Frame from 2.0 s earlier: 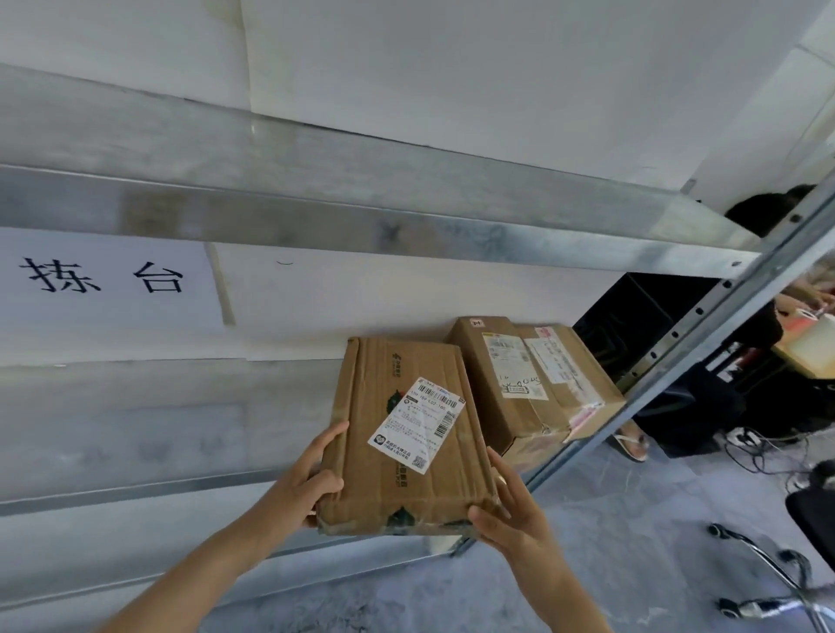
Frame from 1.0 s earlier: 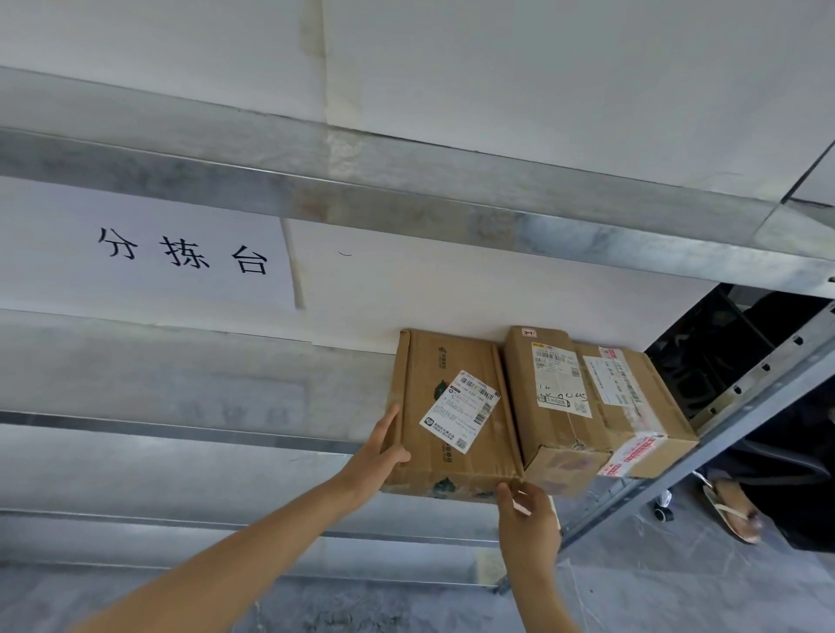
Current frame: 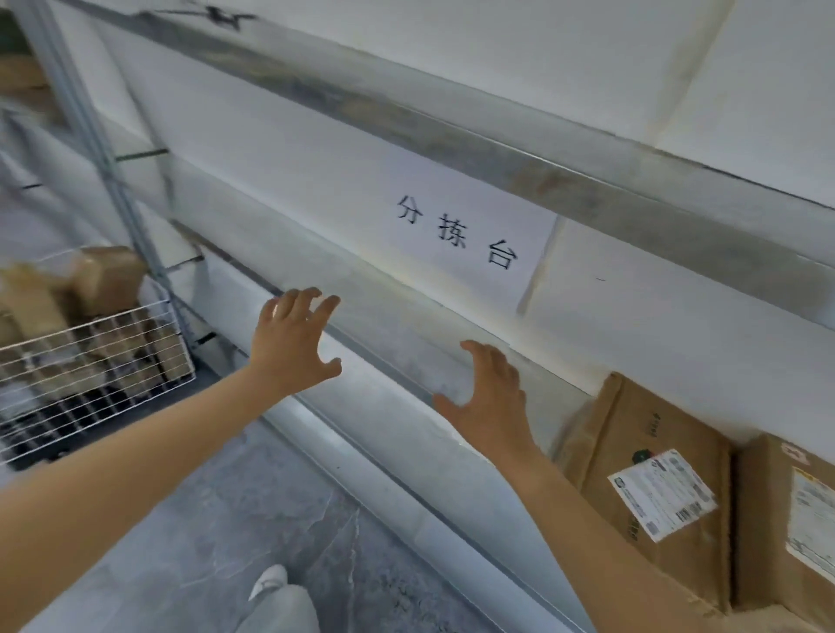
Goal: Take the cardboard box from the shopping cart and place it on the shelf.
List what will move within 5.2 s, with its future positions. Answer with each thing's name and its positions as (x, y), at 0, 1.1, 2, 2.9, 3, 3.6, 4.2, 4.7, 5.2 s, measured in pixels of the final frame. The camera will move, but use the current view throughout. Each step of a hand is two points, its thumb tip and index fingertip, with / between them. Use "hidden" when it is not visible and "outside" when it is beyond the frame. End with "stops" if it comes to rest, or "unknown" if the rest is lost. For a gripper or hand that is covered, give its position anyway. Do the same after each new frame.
left hand: (341, 360)/(334, 297) outside outside outside outside outside outside outside outside
right hand: (434, 391)/(462, 339) (42, 269)/(66, 224) outside outside outside outside outside outside/(4, 309) outside

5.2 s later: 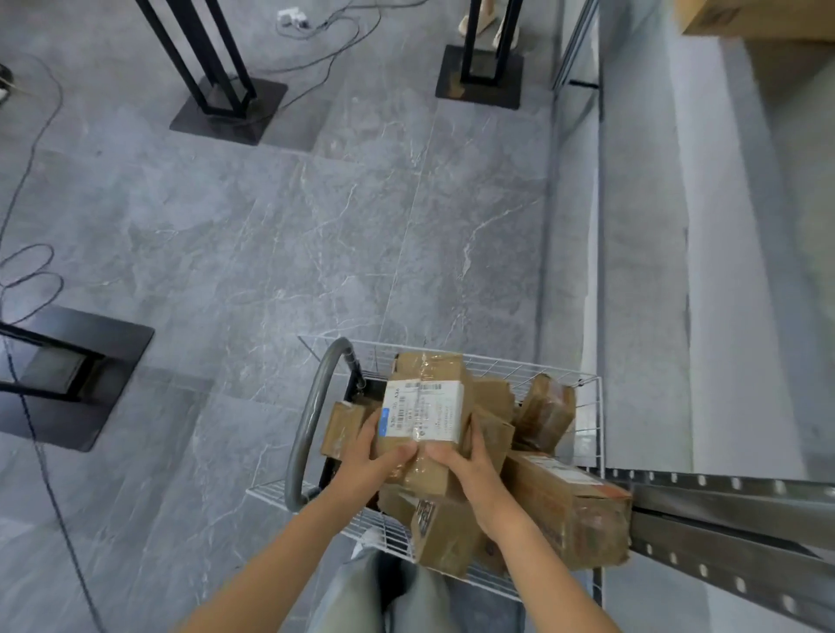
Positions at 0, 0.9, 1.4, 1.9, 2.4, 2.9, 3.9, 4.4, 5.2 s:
small taped cardboard box with blue and white label: (424, 420) (686, 412) outside hidden hidden hidden hidden hidden hidden
left hand: (420, 447)/(402, 414) (658, 377)/(627, 313) outside/(804, 544) unknown
right hand: (417, 446)/(456, 406) (823, 534)/(820, 416) unknown

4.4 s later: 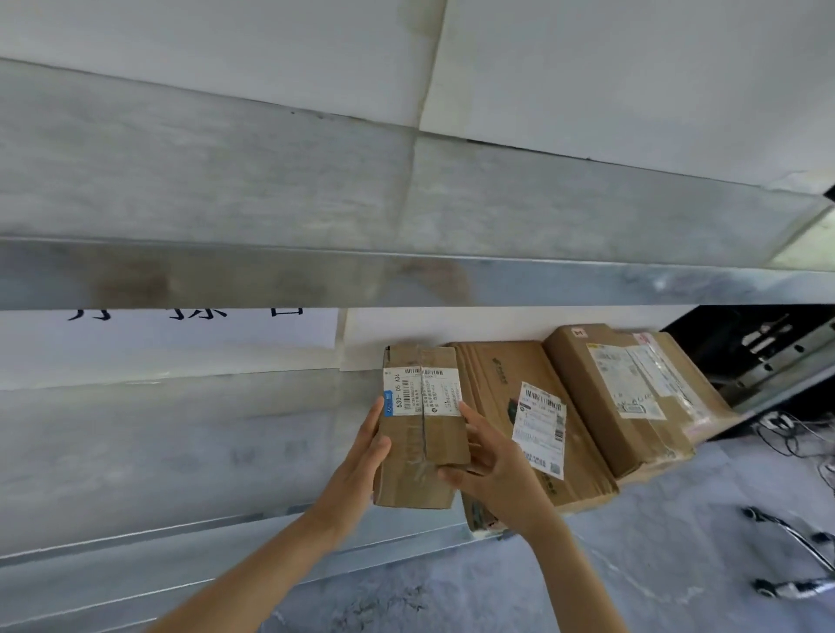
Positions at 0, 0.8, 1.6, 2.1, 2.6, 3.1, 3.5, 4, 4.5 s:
small taped cardboard box with blue and white label: (421, 424) (443, 416) (422, 440) hidden hidden hidden hidden hidden hidden
left hand: (387, 429)/(383, 392) (424, 428)/(404, 387) outside unknown
right hand: (439, 478)/(457, 402) (457, 453)/(462, 405) (97, 586)/(79, 496) outside unknown

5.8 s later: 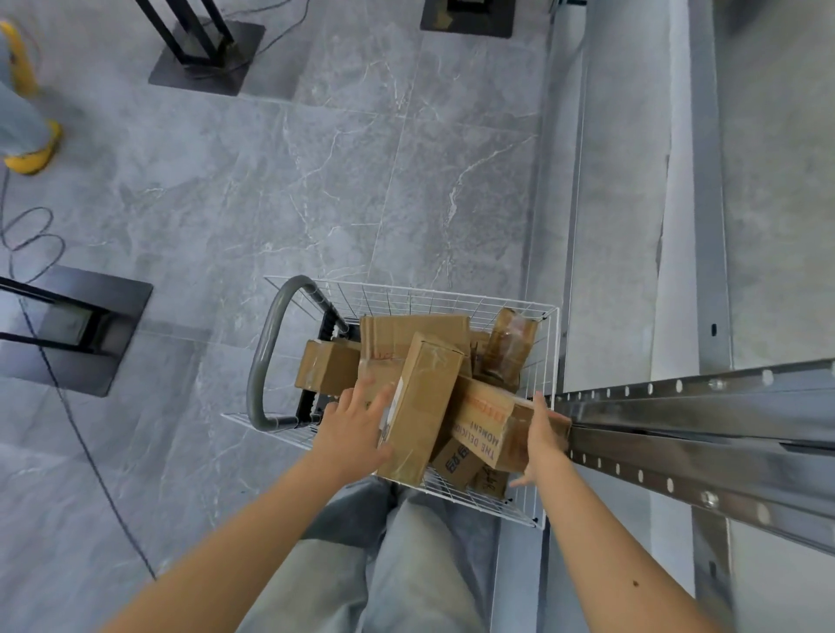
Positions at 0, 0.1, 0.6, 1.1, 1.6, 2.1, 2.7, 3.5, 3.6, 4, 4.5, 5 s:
cardboard box with red and blue print: (502, 423) (502, 426) (516, 454) (512, 439) (508, 586) outside hidden hidden hidden hidden hidden hidden
left hand: (397, 437)/(391, 378) (401, 445)/(392, 385) (478, 469)/(448, 410) (495, 456)/(481, 381) (459, 510)/(493, 435) outside unknown
right hand: (526, 389)/(541, 432) (517, 401)/(526, 438) (534, 448)/(573, 477) (520, 475)/(547, 476) outside/(611, 620) outside unknown

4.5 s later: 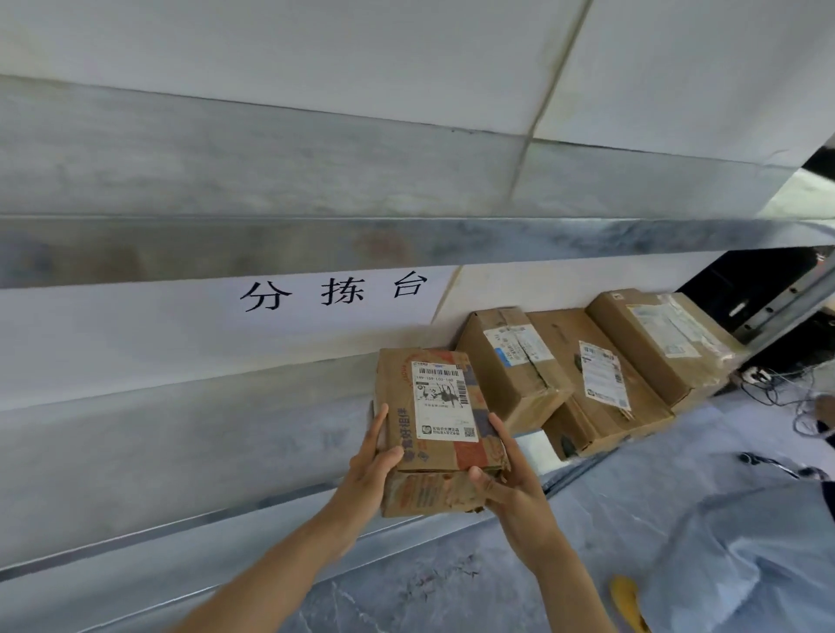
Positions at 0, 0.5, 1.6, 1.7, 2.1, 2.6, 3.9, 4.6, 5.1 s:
cardboard box with red and blue print: (437, 428) (451, 406) (449, 379) stops
left hand: (405, 437)/(388, 398) (437, 435)/(415, 401) (287, 484)/(289, 466) (245, 517)/(247, 499) outside unknown
right hand: (464, 475)/(484, 418) (494, 449)/(508, 409) (409, 437)/(424, 412) (349, 462)/(354, 427) outside unknown

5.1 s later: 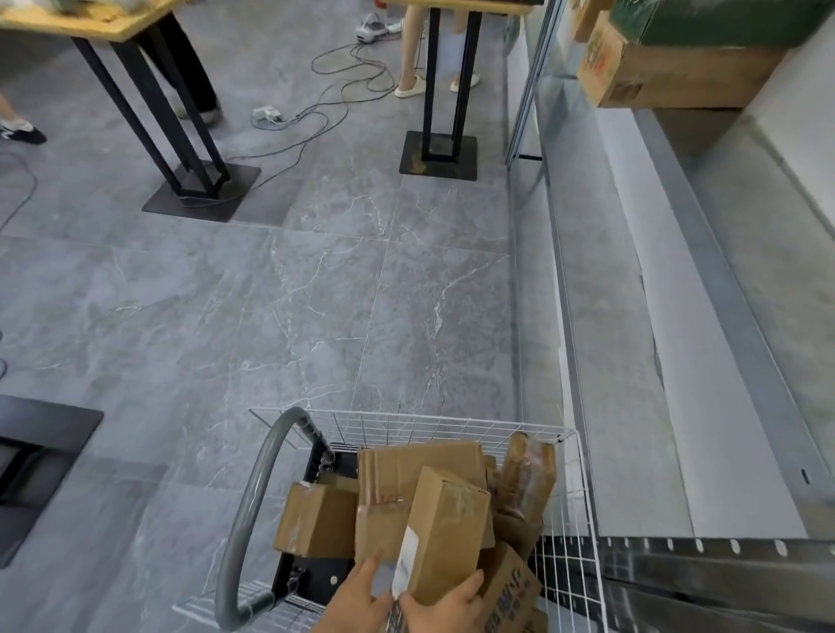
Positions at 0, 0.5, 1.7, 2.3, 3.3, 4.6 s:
long cardboard box with black scribbled label: (441, 542) (426, 446) (117, 50) hidden hidden hidden
left hand: (400, 580)/(379, 534) (392, 489)/(368, 434) outside unknown
right hand: (401, 577)/(496, 573) (431, 451)/(476, 428) unknown

